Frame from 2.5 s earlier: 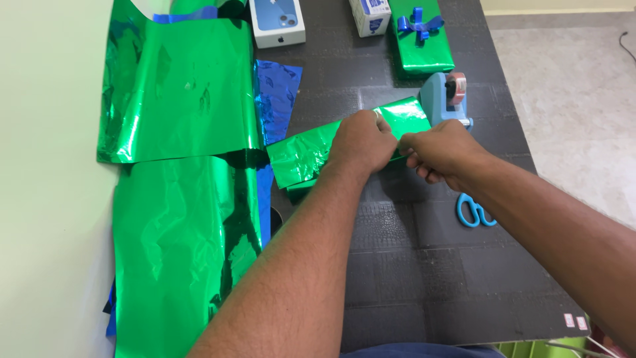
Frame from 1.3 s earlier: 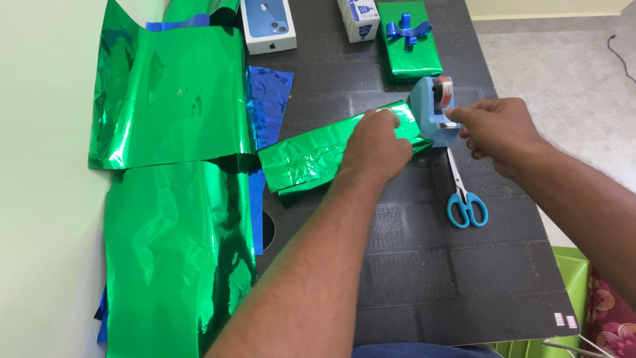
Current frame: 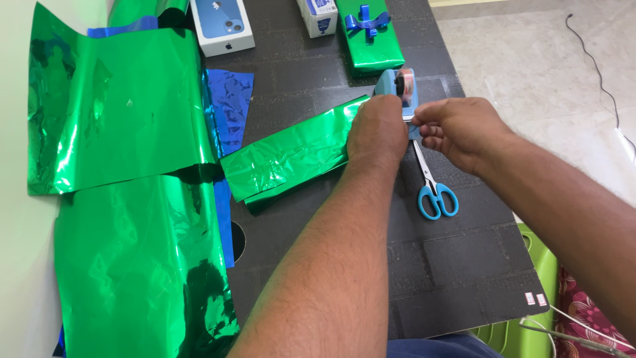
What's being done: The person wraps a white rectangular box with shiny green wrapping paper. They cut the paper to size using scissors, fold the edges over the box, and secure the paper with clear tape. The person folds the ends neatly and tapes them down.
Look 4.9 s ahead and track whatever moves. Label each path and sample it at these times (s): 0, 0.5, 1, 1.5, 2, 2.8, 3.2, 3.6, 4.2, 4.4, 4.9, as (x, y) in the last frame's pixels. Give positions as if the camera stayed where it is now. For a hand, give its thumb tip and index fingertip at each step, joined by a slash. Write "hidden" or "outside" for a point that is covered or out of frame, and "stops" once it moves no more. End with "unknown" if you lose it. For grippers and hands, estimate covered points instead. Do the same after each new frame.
box in shiny green wrapping paper: (308, 152) (308, 152) (308, 152) (308, 152) (308, 152) (304, 168) (304, 170) (302, 170) (306, 167) (308, 161) (311, 152)
light blue tape dispenser: (399, 99) (403, 100) (403, 99) (405, 111) (405, 111) (405, 111) (405, 111) (405, 111) (405, 111) (405, 111) (408, 103)
strip of clear tape: hidden (412, 123) (416, 121) (418, 109) (360, 129) (325, 173) (324, 175) (323, 173) hidden hidden hidden
left hand: (396, 121)/(395, 112) (399, 123)/(399, 114) (405, 143)/(418, 112) (406, 94)/(402, 104) (358, 123)/(354, 124) (308, 183)/(305, 182) (309, 185)/(302, 176) (304, 185)/(305, 178) (337, 183)/(323, 153) (348, 176)/(326, 131) (330, 183)/(300, 126)
right hand: (419, 112)/(421, 111) (420, 131)/(427, 120) (425, 127)/(424, 124) (441, 107)/(444, 89) (383, 130)/(377, 108) (345, 161)/(342, 146) (344, 166)/(340, 149) (343, 168)/(340, 150) (439, 89)/(447, 86) (419, 112)/(441, 109) (420, 125)/(451, 94)

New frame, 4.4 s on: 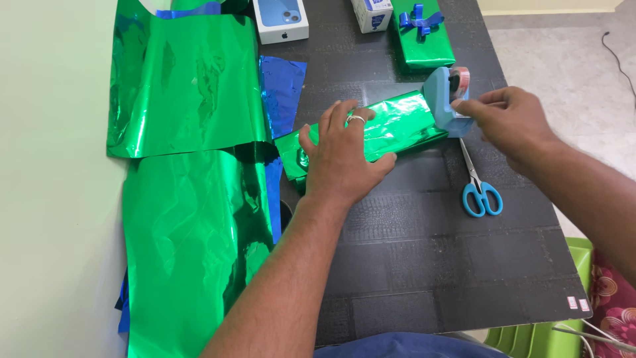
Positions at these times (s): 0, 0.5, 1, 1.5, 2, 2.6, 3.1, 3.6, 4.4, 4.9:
box in shiny green wrapping paper: (366, 135) (363, 130) (363, 138) (370, 132) (373, 133) (369, 138) (370, 137) (368, 136) (363, 124) (358, 112)
left hand: (388, 163)/(369, 118) (368, 170)/(343, 114) (339, 141)/(312, 128) (349, 163)/(349, 138) (359, 183)/(360, 162) (359, 185)/(358, 165) (357, 185)/(358, 161) (366, 188)/(359, 159) (358, 173)/(358, 149) (357, 166)/(357, 138)
right hand: (459, 108)/(480, 107) (459, 121)/(491, 92) (404, 163)/(409, 145) (400, 169)/(393, 130) (392, 182)/(393, 145) (383, 186)/(387, 155) (383, 186)/(391, 146) (381, 189)/(390, 148) (378, 171)/(384, 129) (377, 163)/(376, 131)

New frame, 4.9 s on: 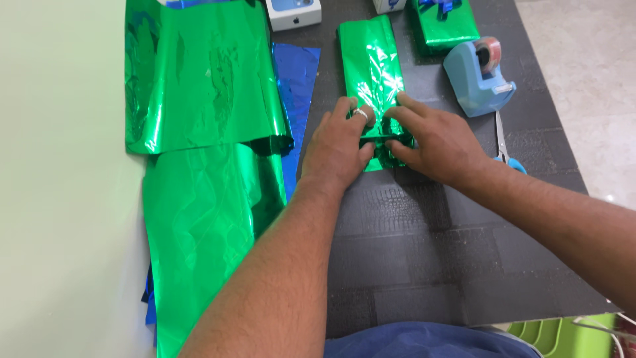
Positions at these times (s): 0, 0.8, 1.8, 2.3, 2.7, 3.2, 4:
left hand: (370, 151)/(370, 121) (373, 148)/(369, 121) (369, 149)/(369, 123) (345, 147)/(371, 124) (354, 147)/(371, 126) (358, 147)/(369, 126) (363, 148)/(366, 126)
right hand: (392, 147)/(390, 113) (383, 145)/(394, 99) (379, 146)/(394, 90) (379, 148)/(400, 93) (379, 149)/(404, 91) (379, 147)/(407, 91) (372, 157)/(407, 86)

